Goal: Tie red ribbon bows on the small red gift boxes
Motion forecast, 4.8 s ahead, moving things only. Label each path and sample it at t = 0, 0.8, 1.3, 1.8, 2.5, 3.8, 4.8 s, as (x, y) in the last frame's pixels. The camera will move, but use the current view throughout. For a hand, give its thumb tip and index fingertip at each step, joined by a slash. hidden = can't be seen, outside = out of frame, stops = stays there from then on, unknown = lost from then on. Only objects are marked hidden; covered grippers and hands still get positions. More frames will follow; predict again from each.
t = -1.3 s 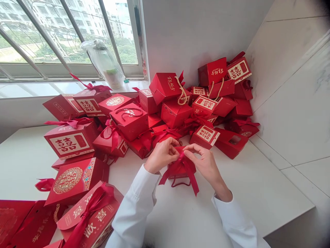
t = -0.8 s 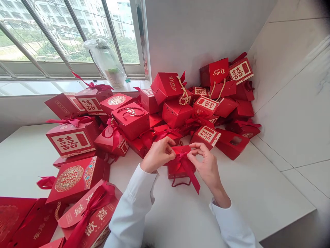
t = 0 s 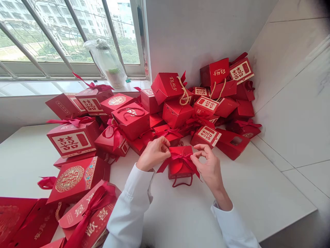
left hand: (167, 154)/(170, 149) (171, 160)/(176, 162) (181, 160)/(178, 161) (178, 167)/(183, 167) (176, 171)/(178, 168) (176, 162)/(183, 164) (188, 159)/(189, 161)
right hand: (193, 155)/(195, 150) (190, 154)/(190, 150) (191, 155)/(190, 150) (193, 156)/(191, 150) (191, 155)/(191, 149) (194, 157)/(188, 162) (197, 160)/(188, 164)

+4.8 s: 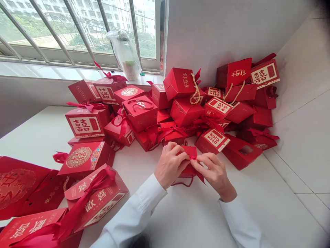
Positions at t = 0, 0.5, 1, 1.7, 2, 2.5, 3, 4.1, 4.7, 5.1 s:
left hand: (190, 159)/(190, 161) (187, 164)/(186, 162) (188, 161)/(186, 159) (187, 160)/(186, 161) (187, 162)/(185, 158) (179, 152)/(179, 151) (181, 152)/(180, 150) (179, 150)/(175, 156) (181, 149)/(176, 156) (181, 148)/(177, 157)
right hand: (199, 162)/(189, 164) (206, 158)/(199, 159) (195, 158)/(195, 160) (197, 155)/(197, 156) (195, 156)/(196, 151) (197, 155)/(195, 155) (198, 156)/(195, 154) (199, 155)/(196, 154) (197, 157)/(198, 151) (197, 165)/(192, 159)

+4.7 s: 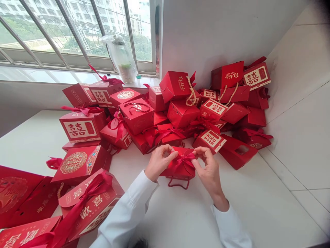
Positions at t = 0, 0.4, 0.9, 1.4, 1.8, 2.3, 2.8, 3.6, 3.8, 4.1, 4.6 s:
left hand: (178, 151)/(174, 158) (179, 150)/(175, 159) (179, 150)/(174, 159) (178, 159)/(176, 152) (175, 154)/(176, 151) (169, 153)/(176, 147) (170, 151)/(174, 150) (188, 158)/(186, 159) (188, 159)/(185, 160) (186, 159)/(184, 160) (184, 158)/(183, 160)
right hand: (194, 158)/(195, 153) (194, 167)/(190, 161) (185, 162)/(181, 161) (186, 161)/(183, 158) (184, 158)/(182, 156) (184, 158)/(183, 158) (189, 160)/(187, 156) (195, 155)/(193, 158) (192, 156)/(192, 158) (194, 155)/(192, 158) (198, 157)/(193, 158)

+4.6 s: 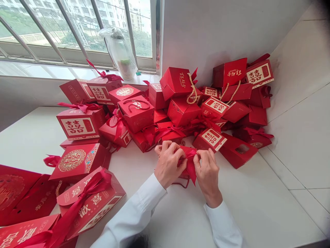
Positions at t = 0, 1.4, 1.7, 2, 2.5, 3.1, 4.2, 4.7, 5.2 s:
small red gift box with ribbon bow and cord handles: (186, 163) (180, 164) (180, 165) (180, 166) (183, 168) (183, 169) (174, 194) (184, 186) (180, 175)
left hand: (184, 157)/(183, 159) (174, 147)/(172, 155) (174, 152)/(169, 156) (166, 163)/(170, 169) (165, 175)/(168, 176) (162, 167)/(168, 177) (172, 231)/(176, 165) (184, 220)/(170, 160) (179, 195)/(164, 167)
right hand: (198, 155)/(194, 156) (193, 151)/(195, 154) (198, 157)/(196, 154) (188, 160)/(182, 159) (200, 167)/(188, 165) (203, 175)/(200, 164) (174, 203)/(192, 162) unknown

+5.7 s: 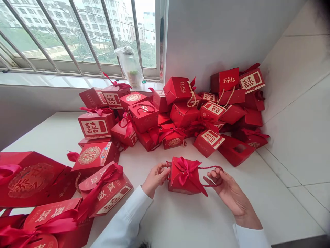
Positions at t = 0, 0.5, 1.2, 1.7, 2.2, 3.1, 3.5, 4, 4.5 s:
small red gift box with ribbon bow and cord handles: (185, 176) (190, 176) (189, 129) (200, 125) (202, 125) (197, 129) (198, 128) (203, 130) (203, 130)
left hand: (172, 168)/(169, 166) (166, 156)/(164, 160) (162, 109)/(167, 98) (170, 114)/(173, 103) (165, 113)/(170, 104) (191, 124)/(197, 120) (193, 133)/(188, 112) (203, 143)/(186, 107) (206, 142)/(188, 107)
right hand: (219, 170)/(216, 173) (224, 157)/(219, 158) (227, 109)/(222, 104) (226, 108)/(223, 104) (227, 107)/(224, 100) (202, 120)/(201, 111) (205, 115)/(208, 107) (219, 110)/(223, 104) (225, 111)/(228, 105)

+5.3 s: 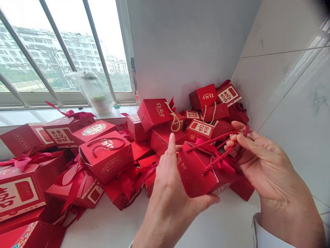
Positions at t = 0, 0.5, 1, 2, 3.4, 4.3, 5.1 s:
small red gift box with ribbon bow and cord handles: (205, 170) (197, 179) (196, 192) (191, 224) (191, 215) (203, 214) (191, 203)
left hand: (215, 196)/(170, 135) (193, 171)/(187, 159) (191, 172)/(185, 146) (154, 172)/(173, 149) (168, 194)/(177, 179) (210, 219)/(188, 162) (203, 238)/(164, 181)
right hand: (237, 135)/(236, 125) (199, 147)/(200, 133) (187, 168)/(186, 166) (198, 158)/(199, 174) (195, 246)/(209, 175) unknown

